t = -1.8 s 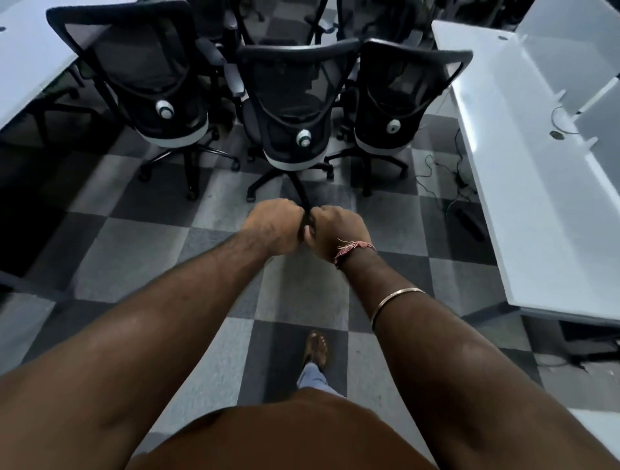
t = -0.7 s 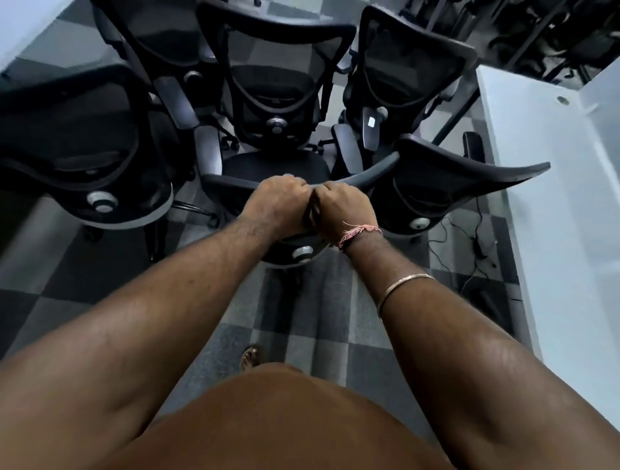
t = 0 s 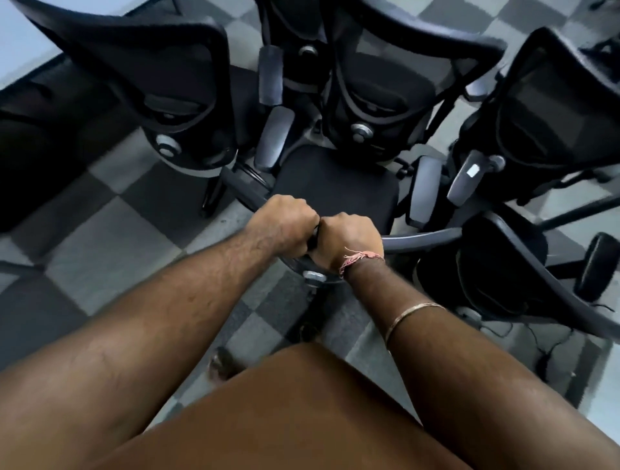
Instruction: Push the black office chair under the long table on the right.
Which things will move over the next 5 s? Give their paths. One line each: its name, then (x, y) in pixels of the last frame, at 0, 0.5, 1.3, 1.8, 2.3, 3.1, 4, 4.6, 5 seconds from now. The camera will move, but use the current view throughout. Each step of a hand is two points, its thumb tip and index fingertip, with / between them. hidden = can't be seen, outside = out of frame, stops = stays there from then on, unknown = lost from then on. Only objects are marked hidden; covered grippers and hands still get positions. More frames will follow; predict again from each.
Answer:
black mesh office chair: (327, 213) (299, 250) (130, 377) outside outside outside outside outside outside
left hand: (304, 239)/(300, 235) (253, 322)/(252, 318) outside outside outside outside outside unknown
right hand: (309, 240)/(324, 241) (258, 330)/(280, 326) outside outside outside outside outside unknown

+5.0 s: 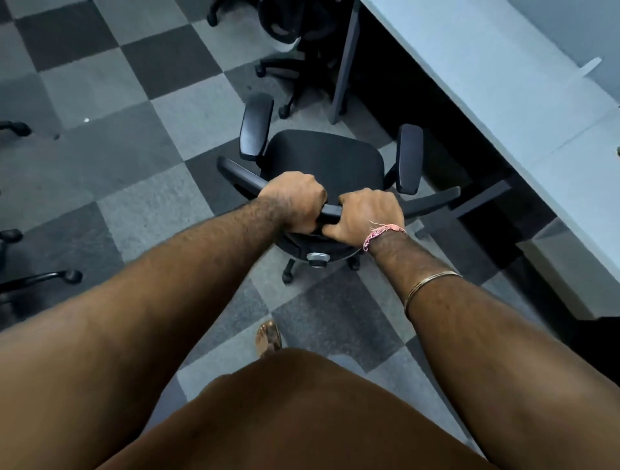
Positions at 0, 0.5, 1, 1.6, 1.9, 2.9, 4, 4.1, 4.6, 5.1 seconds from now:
black mesh office chair: (324, 186) (351, 93) (361, 56) (335, 64) (339, 64) (395, 56) (381, 56) stops
left hand: (316, 219)/(308, 213) (335, 103)/(334, 101) (349, 61)/(345, 55) (308, 62)/(302, 53) (316, 63)/(311, 53) (386, 33)/(382, 25) (394, 22)/(399, 19) (404, 21)/(411, 19) (506, 93)/(518, 90) outside
right hand: (321, 226)/(346, 217) (341, 110)/(365, 110) (351, 64)/(373, 69) (307, 64)/(327, 72) (314, 62)/(335, 71) (385, 29)/(403, 40) (392, 30)/(413, 34) (403, 30)/(426, 34) (505, 93)/(535, 105) outside

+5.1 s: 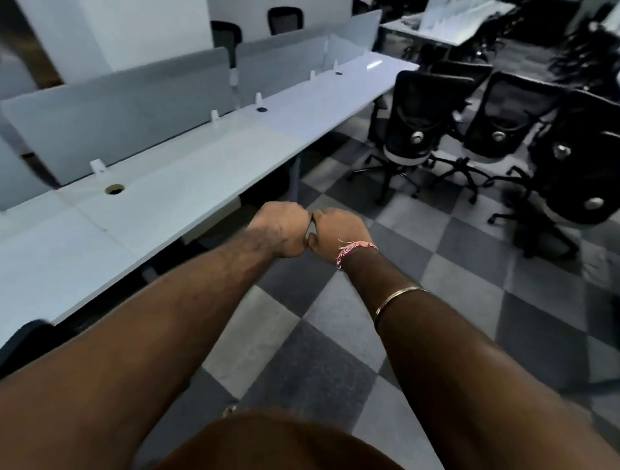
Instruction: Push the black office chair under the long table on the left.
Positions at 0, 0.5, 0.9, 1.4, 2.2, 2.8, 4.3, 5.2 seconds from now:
black mesh office chair: (419, 118) (419, 118) (419, 118) (419, 118) (419, 118) (419, 113) (410, 137) (436, 168)
left hand: (308, 233)/(304, 228) (389, 200)/(389, 195) (407, 173)/(407, 170) (435, 143)/(433, 140) (434, 93)/(433, 92) (445, 78)/(442, 72) (439, 106)/(439, 107) (499, 140)/(502, 141)
right hand: (310, 231)/(317, 223) (393, 200)/(397, 195) (412, 172)/(417, 169) (438, 142)/(440, 142) (437, 94)/(438, 95) (445, 78)/(446, 73) (443, 106)/(449, 104) (504, 138)/(505, 134)

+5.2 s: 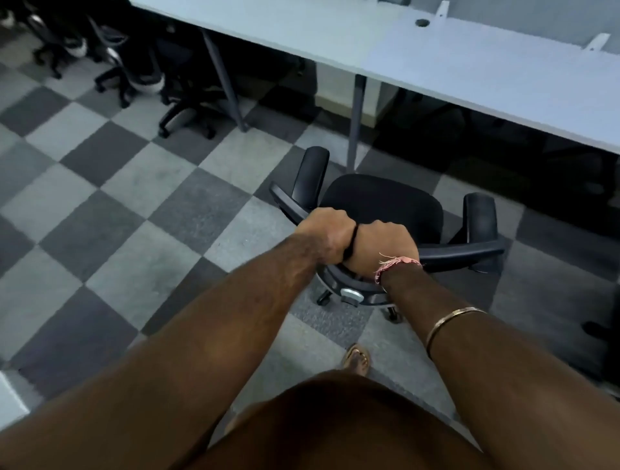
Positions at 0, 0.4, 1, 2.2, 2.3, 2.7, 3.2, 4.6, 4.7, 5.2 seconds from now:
black mesh office chair: (373, 233) (318, 263) (307, 276) (261, 161) (254, 151) (233, 111) (218, 58) (189, 13) (194, 8) outside
left hand: (342, 242)/(338, 244) (282, 293)/(279, 296) (300, 314)/(291, 319) (253, 160)/(248, 160) (243, 149)/(239, 149) (220, 101)/(215, 103) (205, 50)/(201, 52) (185, 9)/(182, 7) (189, 6)/(186, 4) outside
right hand: (346, 248)/(363, 252) (284, 305)/(304, 304) (303, 329)/(319, 307) (252, 168)/(268, 154) (242, 156)/(259, 144) (215, 110)/(233, 100) (205, 54)/(219, 49) (183, 13)/(197, 12) (187, 8)/(201, 7) outside

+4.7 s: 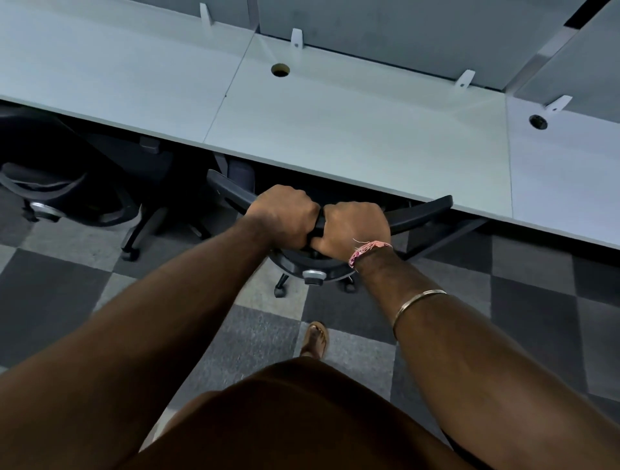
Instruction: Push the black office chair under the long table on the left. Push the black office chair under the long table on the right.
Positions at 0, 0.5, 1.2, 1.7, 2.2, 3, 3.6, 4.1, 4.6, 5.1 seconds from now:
black mesh office chair: (316, 225) (314, 182) (289, 202) (289, 202) (289, 202) hidden hidden hidden hidden hidden
left hand: (311, 226)/(303, 222) (304, 185)/(299, 180) (314, 196)/(313, 188) (426, 267)/(424, 258) outside outside outside outside outside outside
right hand: (313, 235)/(331, 222) (308, 188)/(325, 177) (324, 204)/(336, 192) (429, 268)/(444, 268) outside outside outside outside outside outside

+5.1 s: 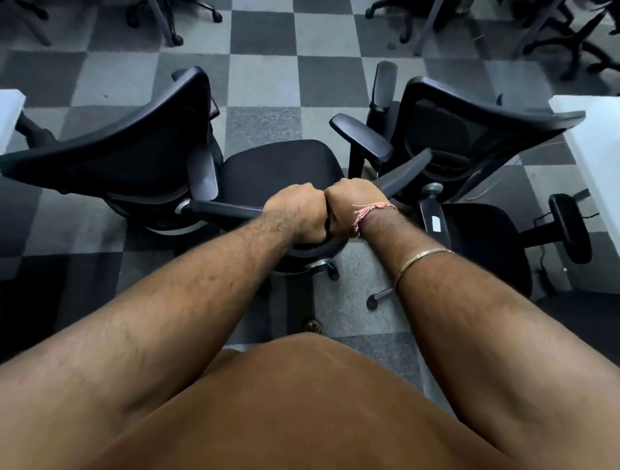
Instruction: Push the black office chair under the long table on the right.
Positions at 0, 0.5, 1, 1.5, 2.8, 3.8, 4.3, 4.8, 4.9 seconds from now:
black mesh office chair: (291, 199) (293, 200) (288, 237) (285, 291) outside outside outside outside outside
left hand: (329, 223)/(314, 219) (315, 231)/(303, 229) (264, 301)/(249, 293) (231, 418)/(216, 400) outside outside outside outside outside
right hand: (326, 216)/(333, 210) (317, 226)/(326, 223) (270, 291)/(283, 293) (243, 405)/(256, 404) outside outside outside outside outside

